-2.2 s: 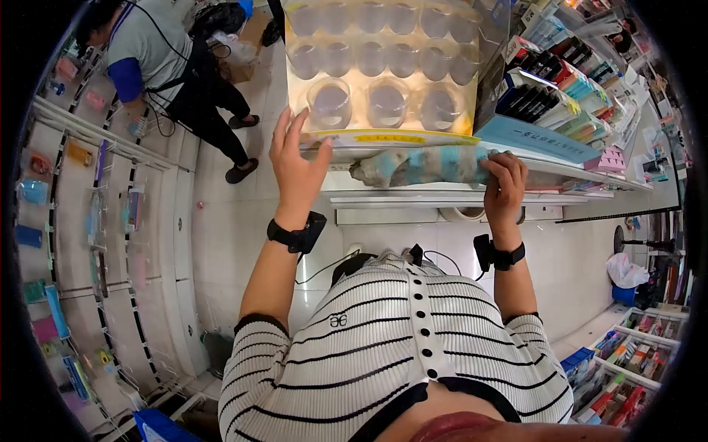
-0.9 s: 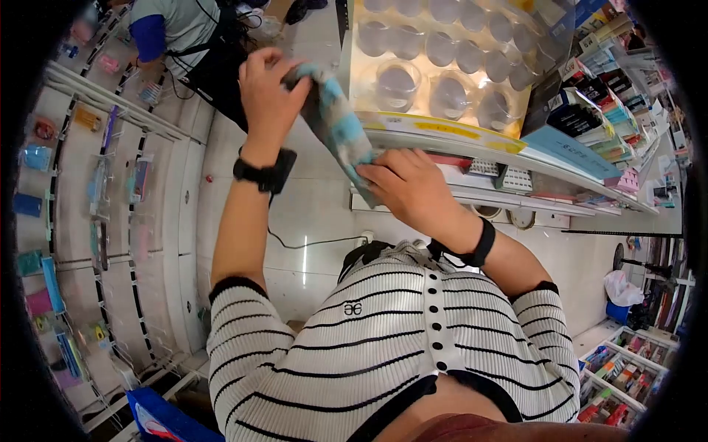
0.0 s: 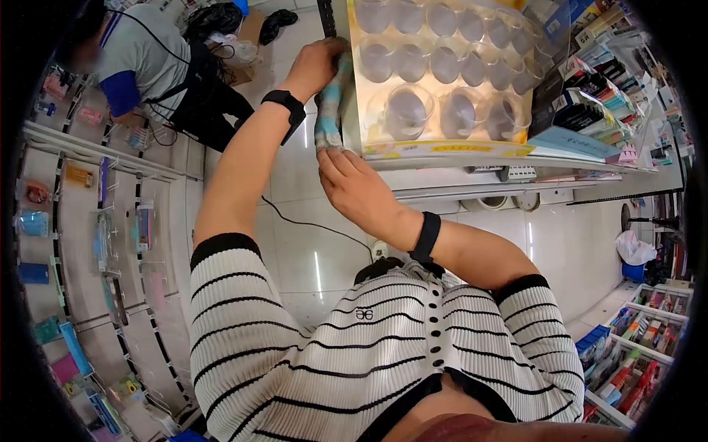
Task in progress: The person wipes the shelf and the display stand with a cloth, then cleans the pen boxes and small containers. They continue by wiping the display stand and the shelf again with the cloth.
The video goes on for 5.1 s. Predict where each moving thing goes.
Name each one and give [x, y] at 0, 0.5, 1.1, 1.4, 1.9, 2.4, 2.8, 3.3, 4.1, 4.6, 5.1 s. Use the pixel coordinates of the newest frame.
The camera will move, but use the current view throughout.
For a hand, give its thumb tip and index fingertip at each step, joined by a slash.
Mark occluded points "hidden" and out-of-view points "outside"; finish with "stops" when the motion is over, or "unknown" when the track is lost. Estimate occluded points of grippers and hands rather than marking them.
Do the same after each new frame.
blue and grey striped cloth: [330, 102] [331, 154] [366, 188] [400, 184] [448, 193] [534, 191] [573, 176] [578, 176] [582, 171] [573, 165] [572, 164]
left hand: [333, 57]/[346, 47] [335, 109]/[349, 100] [329, 167]/[341, 153] [331, 193]/[332, 178] [380, 198]/[386, 185] [491, 200]/[502, 188] [548, 168]/[547, 156] [556, 169]/[555, 158] [560, 161]/[566, 156] [547, 173]/[556, 161] [545, 171]/[555, 160]
right hand: [337, 185]/[327, 164] [338, 224]/[336, 219] [410, 223]/[402, 217] [471, 198]/[463, 188] [508, 205]/[503, 198] [568, 200]/[568, 193] [598, 182]/[600, 177] [600, 180]/[601, 175] [604, 175]/[605, 168] [585, 176]/[594, 163] [588, 175]/[593, 162]

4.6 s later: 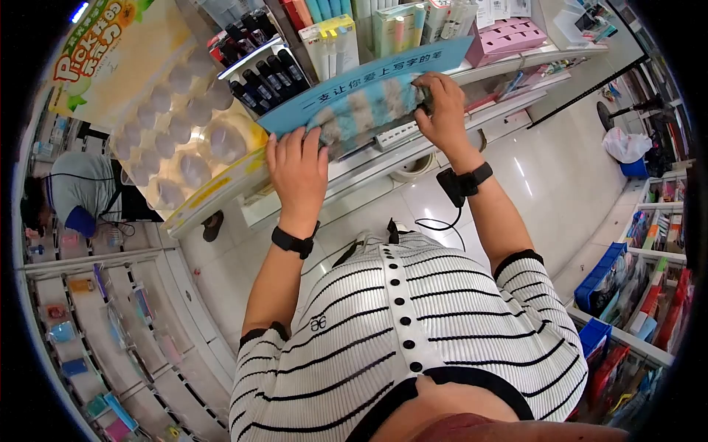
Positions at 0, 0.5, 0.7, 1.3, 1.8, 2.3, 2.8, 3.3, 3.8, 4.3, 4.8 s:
blue and grey striped cloth: [368, 112] [366, 111] [367, 112] [368, 111] [368, 113] [394, 173] [370, 155] [383, 162] [388, 163] [400, 180] [403, 160]
left hand: [320, 149]/[317, 131] [318, 148]/[315, 131] [318, 146]/[316, 129] [318, 146]/[316, 129] [314, 145]/[315, 129] [359, 193]/[359, 181] [372, 176]/[363, 166] [393, 181]/[384, 172] [395, 185]/[387, 176] [401, 188]/[395, 178] [403, 164]/[398, 153]
right hand: [422, 107]/[418, 83] [422, 104]/[419, 82] [422, 104]/[419, 83] [422, 104]/[419, 83] [433, 103]/[422, 85] [434, 166]/[429, 152] [377, 135]/[379, 121] [373, 143]/[379, 131] [379, 144]/[383, 130] [390, 153]/[391, 146] [404, 126]/[404, 114]

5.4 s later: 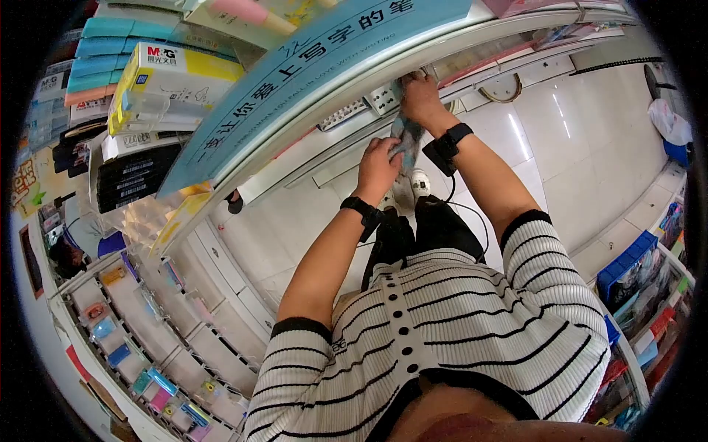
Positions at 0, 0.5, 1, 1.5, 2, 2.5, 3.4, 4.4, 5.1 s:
blue and grey striped cloth: [406, 135] [396, 150] [341, 153] [336, 157] [338, 163] [337, 159] [346, 158] [327, 169] [306, 183]
left hand: [401, 154]/[396, 140] [397, 178]/[393, 163] [340, 173]/[333, 161] [331, 179]/[326, 166] stops
right hand: [403, 99]/[403, 86] [397, 125]/[389, 100] [344, 120]/[343, 101] [345, 120]/[346, 111] [332, 125]/[333, 118] [326, 120]/[327, 112] [355, 131]/[364, 120] [337, 149]/[349, 139] [312, 154]/[316, 144]

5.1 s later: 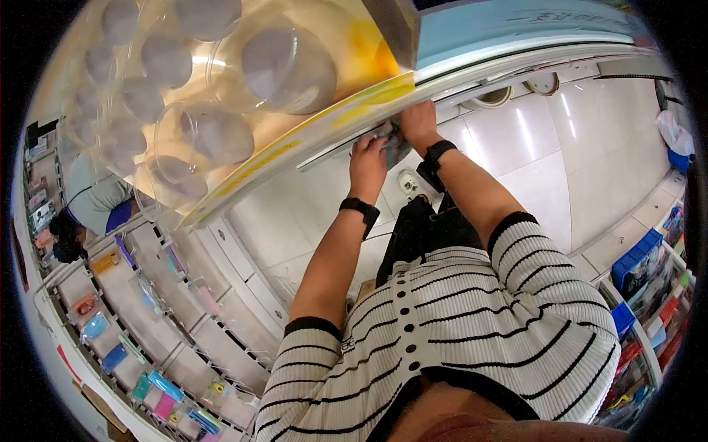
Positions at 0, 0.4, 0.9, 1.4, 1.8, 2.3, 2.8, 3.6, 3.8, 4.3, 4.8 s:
blue and grey striped cloth: [394, 144] [383, 162] [404, 146] [445, 126] [440, 130] [367, 168] [310, 212] [399, 193] [489, 190] [557, 83] [602, 68]
left hand: [380, 154]/[382, 138] [372, 176]/[371, 163] [391, 168]/[392, 155] [432, 150]/[436, 137] [429, 154]/[433, 141] [358, 191]/[358, 181] [313, 232]/[309, 223] [353, 223]/[362, 215] [409, 214]/[436, 206] [470, 119]/[484, 72] [547, 95]/[560, 57]
right hand: [400, 112]/[403, 102] [382, 121]/[384, 110] [418, 119]/[413, 103] [455, 98]/[460, 83] [447, 100]/[454, 89] [374, 141]/[383, 123] [304, 189]/[304, 179] [436, 172]/[417, 126] [532, 180]/[534, 123] [583, 111]/[616, 68] [621, 86]/[635, 59]

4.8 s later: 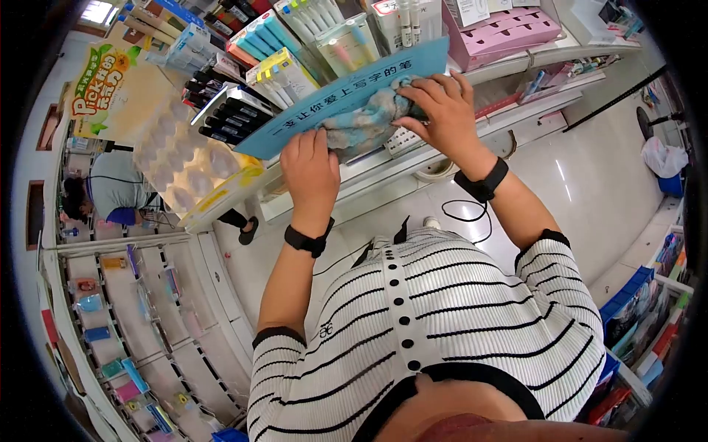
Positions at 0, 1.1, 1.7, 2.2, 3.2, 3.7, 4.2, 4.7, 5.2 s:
blue and grey striped cloth: [367, 119] [422, 95] [429, 141] [482, 134] [462, 109] [466, 107] [494, 134] [495, 119] [471, 132]
left hand: [330, 154]/[324, 131] [381, 126]/[383, 104] [389, 152]/[402, 144] [468, 168]/[463, 147] [447, 120]/[440, 95] [442, 110]/[438, 98] [470, 152]/[475, 132] [480, 133]/[482, 125] [458, 143]/[461, 133]
right hand: [399, 121]/[403, 91] [452, 99]/[461, 76] [455, 150]/[463, 135] [500, 130]/[499, 117] [482, 100]/[476, 91] [484, 85]/[476, 75] [509, 142]/[506, 127] [508, 120]/[504, 111] [482, 129]/[481, 122]

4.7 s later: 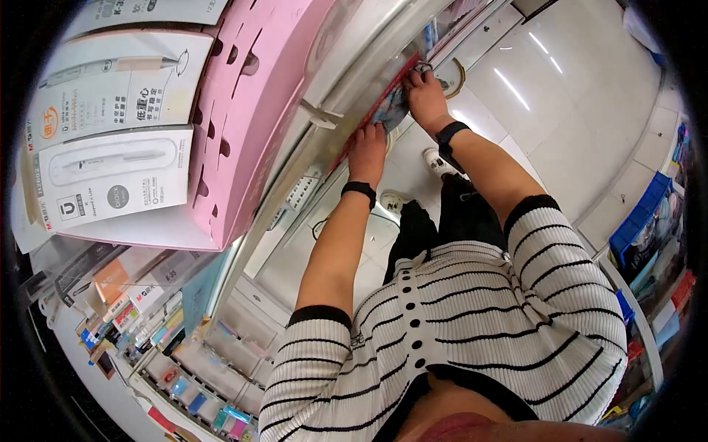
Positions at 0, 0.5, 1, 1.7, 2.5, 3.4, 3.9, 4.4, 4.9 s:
blue and grey striped cloth: [394, 106] [367, 146] [358, 166] [312, 263] [293, 272] [295, 300] [280, 298] [267, 166] [270, 155]
pink pen display box: [246, 110] [246, 110] [246, 110] [246, 110] [242, 126] [197, 134] stops
left hand: [378, 143]/[378, 126] [353, 175]/[353, 158] [343, 201]/[349, 182] [307, 300]/[302, 287] [288, 302]/[276, 289] [289, 311]/[278, 302] [262, 350]/[250, 370] [247, 239]/[228, 228] [261, 225]/[230, 223]
right hand: [416, 96]/[406, 83] [382, 129]/[379, 117] [374, 151]/[370, 144] [390, 105]/[381, 94] [299, 214]/[253, 226] [290, 267]/[251, 269] [354, 223]/[317, 215] [337, 98]/[307, 65] [332, 86]/[317, 48]

